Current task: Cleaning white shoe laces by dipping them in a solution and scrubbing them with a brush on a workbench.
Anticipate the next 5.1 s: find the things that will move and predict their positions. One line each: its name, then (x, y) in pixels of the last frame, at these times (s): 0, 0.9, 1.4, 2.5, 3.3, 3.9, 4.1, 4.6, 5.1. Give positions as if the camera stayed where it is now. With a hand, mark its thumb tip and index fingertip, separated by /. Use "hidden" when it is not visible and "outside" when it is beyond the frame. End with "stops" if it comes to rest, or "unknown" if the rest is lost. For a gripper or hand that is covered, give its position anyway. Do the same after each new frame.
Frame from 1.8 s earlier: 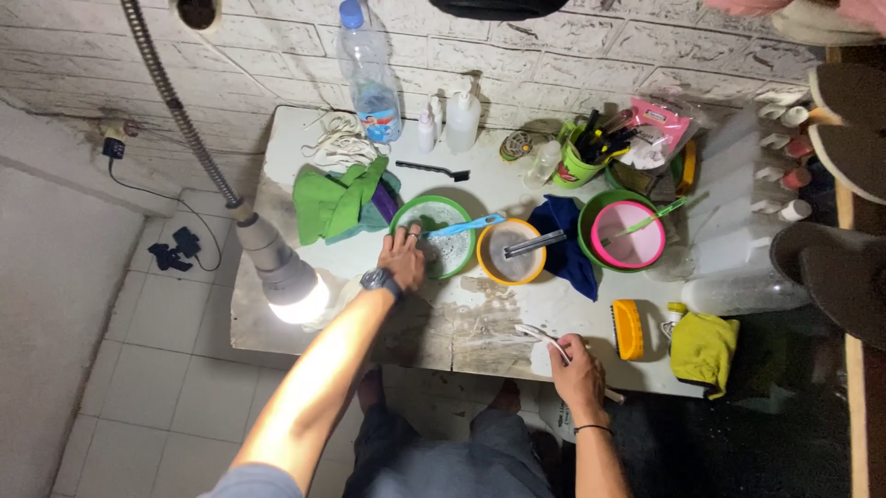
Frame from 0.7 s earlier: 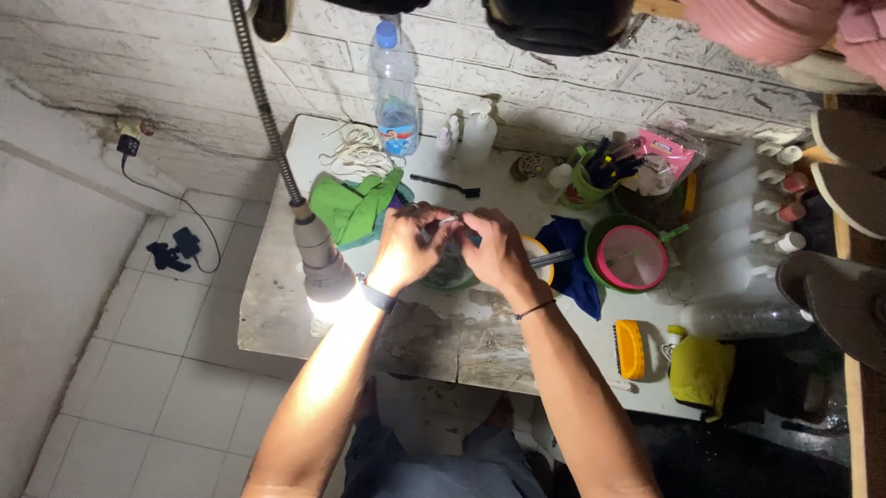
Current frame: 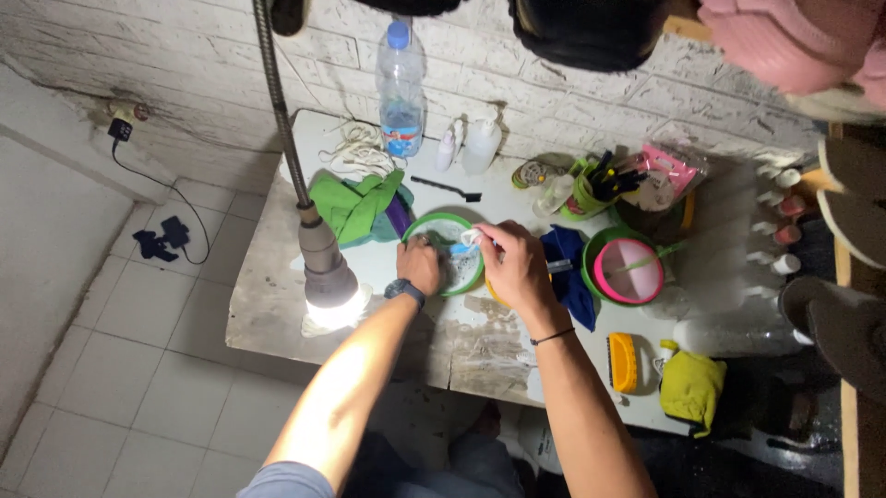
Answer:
white shoelace: (469, 239) (445, 244) (450, 235) (457, 234) (446, 255) (448, 252) (443, 250) (454, 256) (456, 257)
left hand: (436, 259)/(435, 259) (453, 247)/(453, 238) (425, 247)/(425, 242) (452, 262)/(454, 256) (446, 247)/(448, 245) (450, 249)/(448, 252) (444, 254)/(436, 252) (461, 259)/(462, 253) (456, 263)/(454, 263)
right hand: (481, 237)/(477, 229) (448, 263)/(449, 246) (476, 228)/(477, 225) (468, 214)/(473, 214) (450, 248)/(456, 244) (465, 250)/(459, 243) (465, 250)/(461, 247) stops

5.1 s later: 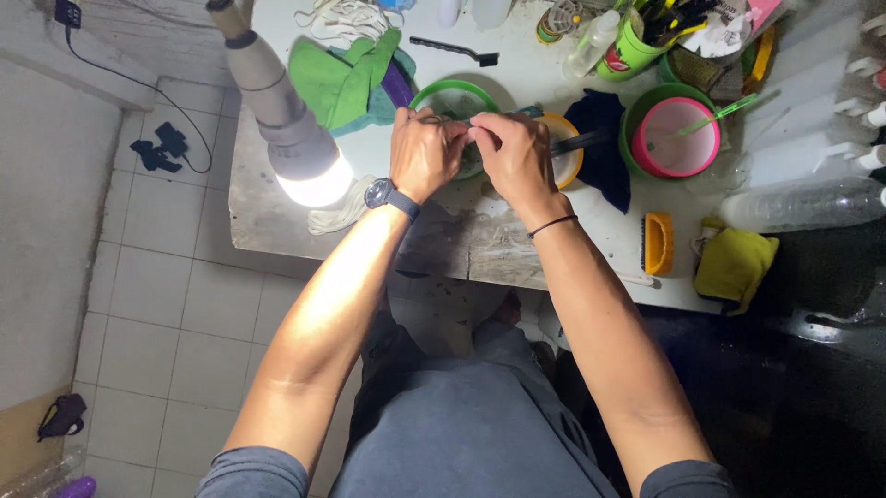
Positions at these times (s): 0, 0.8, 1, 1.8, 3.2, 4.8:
white shoelace: (468, 130) (480, 130) (498, 107) (486, 133) (554, 196) (519, 232)
left hand: (469, 139)/(466, 139) (473, 132)/(472, 135) (474, 124)/(476, 123) (464, 116)/(464, 116) (449, 151)/(432, 149) (461, 119)/(456, 123)
right hand: (479, 129)/(471, 121) (495, 134)/(496, 148) (528, 106)/(522, 123) (509, 103)/(532, 121) (603, 180)/(613, 218) (470, 117)/(466, 123)

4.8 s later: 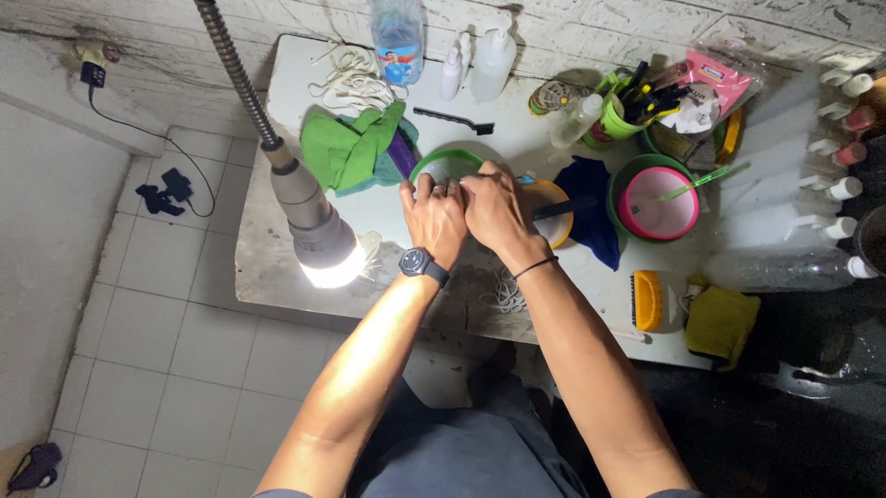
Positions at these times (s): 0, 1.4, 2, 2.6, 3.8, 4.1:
white shoelace: (507, 292) (507, 292) (507, 292) (507, 292) (507, 292) (494, 277)
white shoelace: hidden (551, 239) (473, 179) (625, 223) (529, 297) (529, 297)
left hand: (461, 188)/(457, 191) (450, 191)/(450, 188) (453, 190)/(455, 190) (450, 195)/(450, 190) (453, 286)/(453, 286) (480, 289)/(486, 286)
right hand: (469, 186)/(466, 191) (710, 266)/(671, 243) (495, 186)/(500, 205) (757, 244)/(714, 261) (561, 305)/(547, 301) (530, 296)/(512, 290)

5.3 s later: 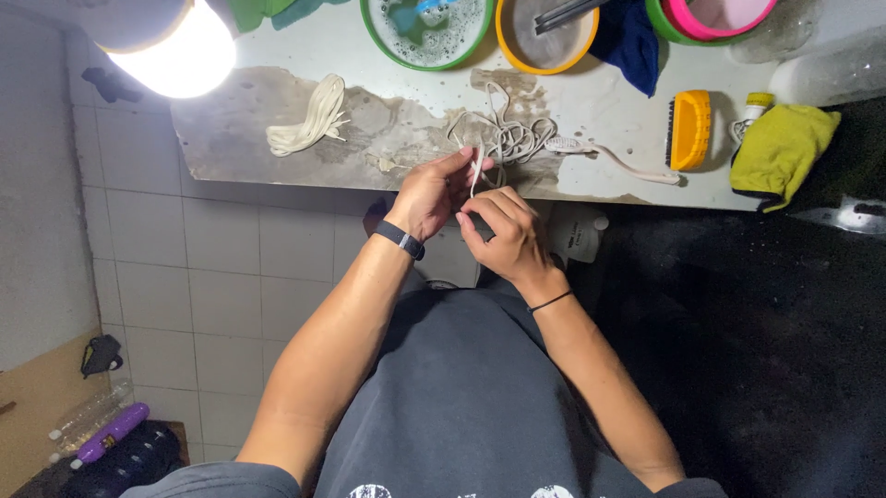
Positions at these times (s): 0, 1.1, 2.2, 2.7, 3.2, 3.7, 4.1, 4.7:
white shoelace: (480, 160) (482, 151) (404, 131) (428, 131) (496, 138) (491, 142) (496, 157) (618, 87)
white shoelace: (515, 136) (509, 139) (448, 125) (434, 131) (507, 138) (499, 148) (511, 161) (622, 93)
left hand: (475, 148)/(482, 152) (437, 140)/(446, 161) (407, 134)/(425, 146) (426, 133)/(435, 125) (502, 143)/(514, 141) (513, 134)/(515, 156) (509, 130)/(504, 170) (525, 132)/(516, 134)
right hand: (462, 211)/(464, 212) (532, 147)/(536, 148) (460, 132)/(461, 130) (444, 140)/(446, 134) (499, 137)/(519, 83) (509, 130)/(487, 93) (515, 131)/(497, 123) (728, 71)/(728, 59)

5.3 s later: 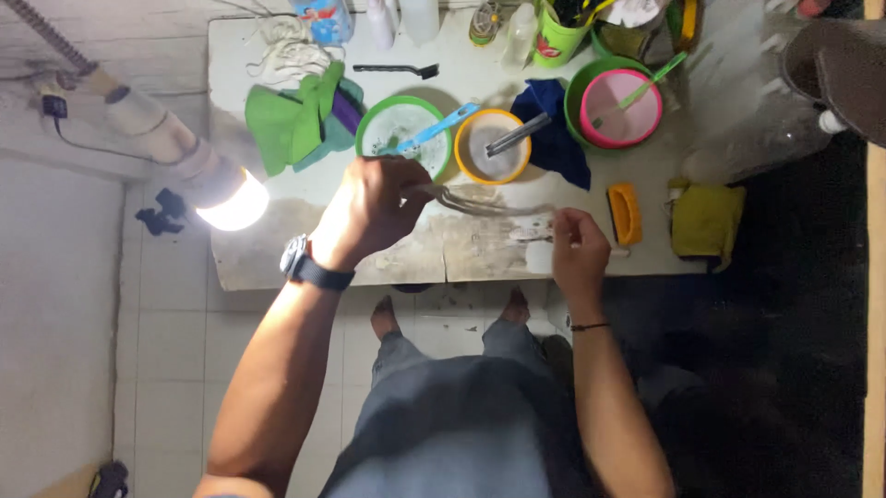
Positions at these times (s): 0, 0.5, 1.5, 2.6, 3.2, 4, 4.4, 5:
white long-handled scrub brush: (543, 235) (543, 235) (557, 246) (527, 256) (541, 265) (541, 266) (523, 264) (574, 257)
white shoelace: (485, 206) (502, 220) (472, 235) (468, 242) (472, 245) (476, 246) (467, 251) (488, 244)
white shoelace: (485, 210) (502, 225) (475, 238) (469, 246) (473, 249) (477, 251) (468, 254) (489, 248)
left hand: (424, 197)/(430, 198) (512, 210)/(525, 179) (420, 263)/(422, 254) (416, 254)/(417, 259) (420, 260)/(417, 258) stops
right hand: (559, 223)/(556, 222) (452, 245)/(467, 215) (541, 245)/(541, 235) (495, 228)/(511, 249) (504, 241)/(521, 262) (502, 241)/(520, 259) (492, 240)/(507, 259) (539, 234)/(560, 256)

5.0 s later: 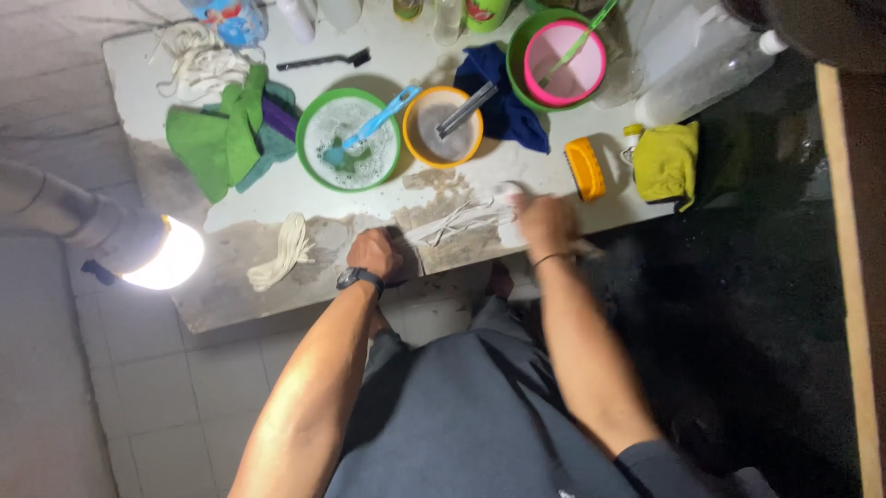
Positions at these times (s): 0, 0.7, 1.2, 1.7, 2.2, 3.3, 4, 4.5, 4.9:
white long-handled scrub brush: (545, 220) (539, 240) (554, 219) (511, 232) (465, 249) (523, 217) (536, 240) (561, 228) (555, 234)
right hand: (507, 203)/(531, 221) (497, 219)/(516, 233) (514, 199)/(536, 212) (483, 208)/(499, 227) (441, 228)/(463, 243) (489, 196)/(511, 217) (491, 217)/(507, 236) (522, 203)/(540, 227) (517, 207)/(539, 230)

